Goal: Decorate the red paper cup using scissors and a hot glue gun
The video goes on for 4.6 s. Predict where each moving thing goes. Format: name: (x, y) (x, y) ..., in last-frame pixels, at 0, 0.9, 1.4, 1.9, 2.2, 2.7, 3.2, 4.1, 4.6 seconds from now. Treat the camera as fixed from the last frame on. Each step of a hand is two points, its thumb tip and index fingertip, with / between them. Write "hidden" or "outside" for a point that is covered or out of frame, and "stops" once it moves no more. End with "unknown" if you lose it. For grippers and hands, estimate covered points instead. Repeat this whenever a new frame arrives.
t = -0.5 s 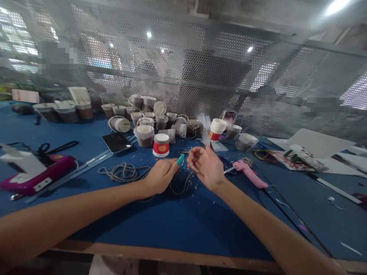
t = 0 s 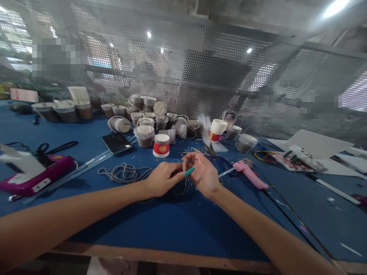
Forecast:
red paper cup: (161, 146) (164, 144) (173, 145) (172, 151) (173, 151) (176, 155) stops
pink hot glue gun: (247, 171) (247, 171) (241, 167) (250, 152) (230, 142) (211, 159) (208, 166) stops
left hand: (188, 173)/(179, 180) (168, 155)/(157, 136) (174, 154)/(164, 138) (175, 154)/(174, 147) (177, 154)/(177, 150) (180, 158)/(178, 148) (180, 167)/(179, 149) stops
right hand: (198, 151)/(192, 158) (193, 158)/(195, 151) (237, 178)/(246, 167) (242, 152)/(251, 158) (233, 141)/(222, 149) (200, 160)/(198, 171) (195, 166)/(197, 179) (195, 166)/(197, 176) (195, 166)/(201, 177)

